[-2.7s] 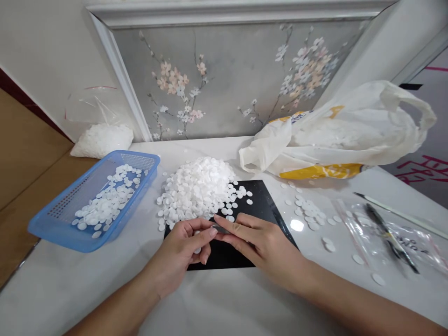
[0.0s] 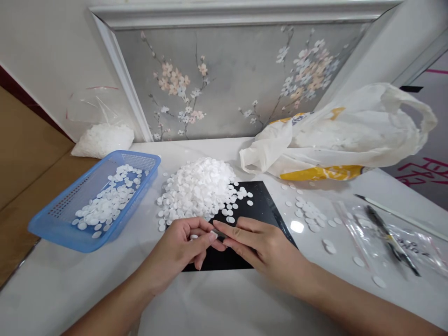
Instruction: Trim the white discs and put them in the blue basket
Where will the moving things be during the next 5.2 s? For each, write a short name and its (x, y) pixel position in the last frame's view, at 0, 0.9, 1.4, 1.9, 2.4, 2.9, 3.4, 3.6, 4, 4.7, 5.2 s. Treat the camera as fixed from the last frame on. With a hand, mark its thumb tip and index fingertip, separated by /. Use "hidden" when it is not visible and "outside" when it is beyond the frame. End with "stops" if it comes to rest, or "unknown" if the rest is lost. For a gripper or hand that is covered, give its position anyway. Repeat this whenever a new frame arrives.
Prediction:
small metal thread snips: (221, 236) (221, 236) (222, 237) (234, 222) (242, 212) (254, 198) (237, 205) (243, 203) (243, 206) (252, 195) (245, 211)
handful of white discs: (195, 237) (195, 238) (195, 237) (193, 235) (189, 237) hidden hidden hidden (208, 215) (208, 218) (207, 220)
left hand: (217, 231)/(216, 239) (218, 232)/(223, 241) (219, 233)/(223, 243) (217, 233)/(222, 234) (204, 219)/(199, 237) (216, 222)/(217, 232) (225, 209)/(226, 214) (224, 210)/(224, 219) (222, 212)/(218, 222) (224, 209)/(217, 219) (214, 205)/(220, 217)
right hand: (230, 240)/(214, 222) (231, 241)/(215, 224) (232, 243)/(215, 225) (259, 190)/(251, 180) (234, 216)/(243, 220) (245, 197)/(251, 209) (231, 208)/(232, 209) (235, 208)/(237, 209) (238, 206)/(240, 211) (243, 207)/(245, 207) (236, 212)/(241, 218)

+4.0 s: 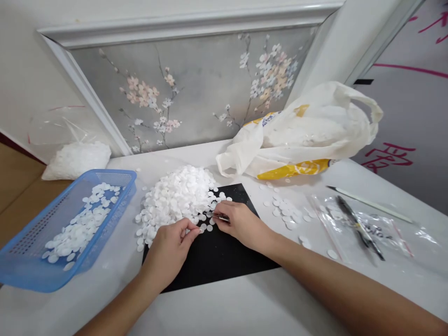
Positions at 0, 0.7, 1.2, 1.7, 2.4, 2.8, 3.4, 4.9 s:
small metal thread snips: (222, 217) (227, 207) (223, 222) (224, 211) (224, 210) (224, 211) (220, 220) (207, 238)
handful of white discs: (186, 232) (185, 236) (183, 239) (184, 237) (184, 235) (185, 233) (177, 236) (167, 260)
left hand: (199, 228)/(197, 238) (199, 226)/(194, 237) (190, 222)/(197, 233) (196, 228)/(200, 230) (201, 225)/(198, 236) (202, 222)/(197, 235) (186, 217)/(187, 232) (191, 245)/(184, 262)
right hand: (217, 218)/(219, 223) (219, 220)/(221, 219) (215, 225)/(220, 231) (218, 218)/(216, 219) (214, 220)/(217, 220) (212, 220)/(216, 222) (210, 226)/(214, 227) (186, 267)/(198, 250)

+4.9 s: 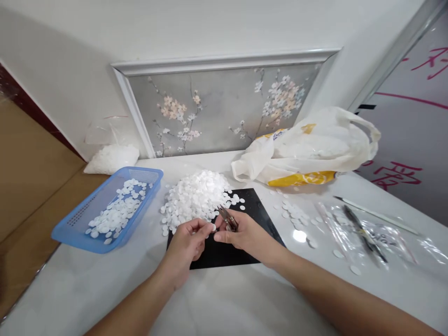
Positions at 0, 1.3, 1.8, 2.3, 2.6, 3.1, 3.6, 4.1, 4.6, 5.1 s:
small metal thread snips: (227, 218) (220, 227) (221, 232) (219, 234) stops
left hand: (215, 222)/(207, 237) (213, 224)/(213, 228) (217, 228)/(218, 234) (218, 231)/(219, 238) stops
right hand: (212, 236)/(219, 229) (226, 228)/(214, 214) (227, 233)/(214, 220) (227, 236)/(214, 224) (227, 236)/(214, 224) (226, 237)/(213, 225) stops

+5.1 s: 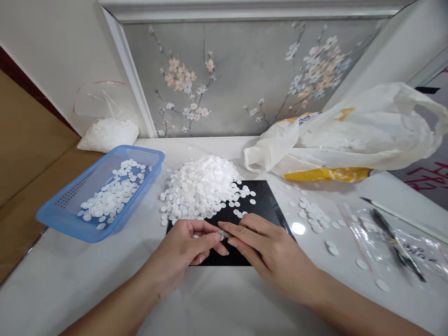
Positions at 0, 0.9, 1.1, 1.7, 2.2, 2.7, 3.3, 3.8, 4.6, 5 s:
small metal thread snips: (225, 234) (264, 246) (260, 225) (188, 174) (102, 175) (210, 210) (230, 217) (245, 222) (240, 236) (246, 224)
handful of white discs: (196, 236) (196, 236) (191, 228) hidden hidden hidden hidden hidden hidden hidden
left hand: (225, 232)/(225, 240) (210, 213)/(216, 227) (219, 221)/(216, 234) (127, 181)/(133, 192) (59, 175)/(77, 174) (159, 204)/(156, 219) (193, 231)/(195, 232) (198, 234)/(209, 234) (210, 236)/(210, 236) (206, 227)/(213, 223)
right hand: (235, 238)/(219, 225) (248, 249)/(244, 253) (241, 230)/(239, 237) (171, 187)/(180, 198) (90, 181)/(88, 190) (202, 211)/(199, 217) (214, 222)/(200, 213) (234, 224)/(232, 227) (233, 233)/(221, 233) (228, 224)/(227, 229)

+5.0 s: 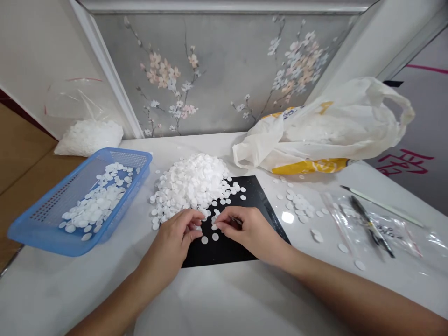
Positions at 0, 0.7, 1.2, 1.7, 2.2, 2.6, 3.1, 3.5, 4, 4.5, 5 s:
small metal thread snips: (237, 223) (234, 221) (235, 231) (232, 225) (229, 221) (232, 216) (236, 208) (232, 217) (229, 225) (228, 214) (225, 217)
a few white discs: hidden (203, 227) (204, 243) (207, 244) (201, 237) (202, 234) (182, 232) (193, 232) (206, 232) stops
left hand: (197, 229)/(205, 225) (207, 225)/(207, 221) (201, 219)/(209, 232) (202, 218)/(214, 241) (201, 219)/(207, 230) (195, 214)/(206, 228) (190, 212)/(191, 233) (195, 217)/(201, 224) (208, 226)/(208, 230) stops
right hand: (220, 224)/(219, 230) (221, 225)/(217, 229) (222, 232)/(218, 237) (226, 227)/(214, 234) (221, 219)/(212, 223) (217, 219)/(220, 223) (223, 211)/(223, 214) (218, 217)/(215, 220) (212, 231)/(212, 232) (209, 227)/(216, 230) (211, 229)/(214, 227)

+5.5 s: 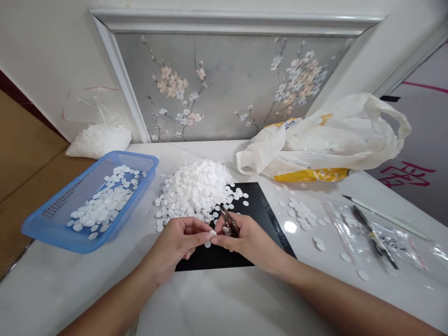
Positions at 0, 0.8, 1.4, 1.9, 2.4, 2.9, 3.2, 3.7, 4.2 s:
small metal thread snips: (230, 221) (230, 219) (221, 231) (223, 222) (213, 221) (226, 212) (227, 211) (214, 226) (218, 214)
left hand: (214, 231)/(211, 234) (210, 222)/(206, 234) (192, 241)/(198, 247) (199, 244)/(194, 245) (182, 221)/(184, 225) (202, 230)/(204, 232) (199, 231)/(197, 234) (189, 219)/(190, 219) (192, 211)/(199, 228)
right hand: (212, 237)/(219, 234) (221, 228)/(219, 229) (211, 240)/(211, 242) (209, 237)/(214, 236) (202, 230)/(208, 235) (214, 221)/(214, 220) (214, 217)/(215, 221) (203, 235)/(209, 236) (203, 228)/(208, 236)

